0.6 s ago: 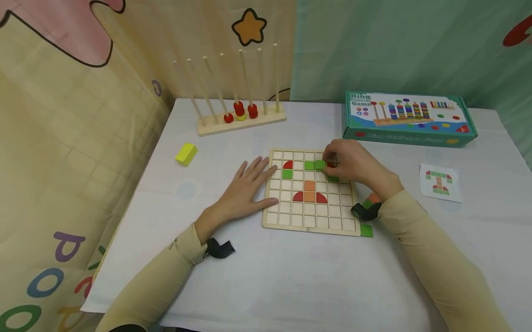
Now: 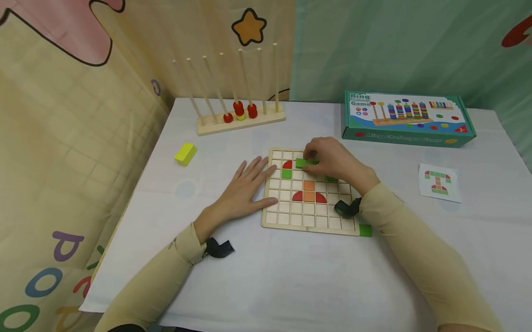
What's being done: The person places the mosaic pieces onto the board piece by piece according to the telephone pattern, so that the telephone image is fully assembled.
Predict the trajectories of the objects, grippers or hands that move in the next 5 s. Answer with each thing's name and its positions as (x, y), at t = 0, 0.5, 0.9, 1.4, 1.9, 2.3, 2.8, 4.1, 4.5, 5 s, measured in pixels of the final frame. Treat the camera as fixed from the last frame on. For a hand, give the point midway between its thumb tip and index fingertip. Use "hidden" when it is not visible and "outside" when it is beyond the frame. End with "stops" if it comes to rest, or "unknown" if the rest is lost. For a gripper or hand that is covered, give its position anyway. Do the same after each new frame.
orange square tile: (374, 199) (374, 199) (374, 199) (374, 199) (374, 199) (374, 199) (374, 198) (310, 172) stops
right hand: (303, 164) (300, 165) (311, 164) (312, 167) (336, 170) (368, 189) (372, 198) (309, 169) (307, 175) (317, 183)

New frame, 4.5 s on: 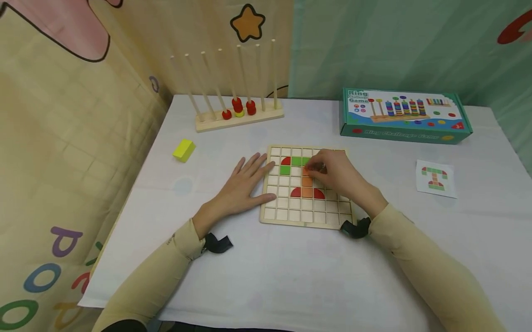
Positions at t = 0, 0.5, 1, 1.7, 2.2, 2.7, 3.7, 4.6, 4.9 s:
green square tile: (381, 205) (381, 205) (381, 205) (383, 203) (360, 200) (329, 205) (321, 204) stops
right hand: (305, 172) (315, 179) (363, 194) (379, 204) (357, 202) (325, 208) (340, 195) (367, 203) (364, 198)

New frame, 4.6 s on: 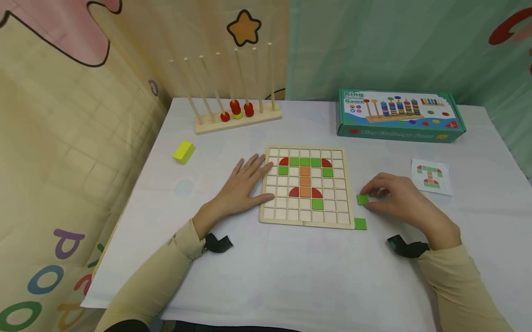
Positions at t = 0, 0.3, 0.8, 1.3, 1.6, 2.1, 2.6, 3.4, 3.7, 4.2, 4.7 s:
green square tile: (362, 199) (360, 194) (343, 196) (312, 200) (306, 202) stops
green square tile: (360, 224) (360, 224) (360, 224) (360, 224) (360, 224) (360, 224) (360, 224) (360, 224) (360, 222) (364, 214) (308, 196)
right hand: (363, 202) (360, 197) (344, 198) (312, 202) (305, 205) (302, 205) (308, 203) (348, 201) (360, 223) (362, 219) (309, 199)

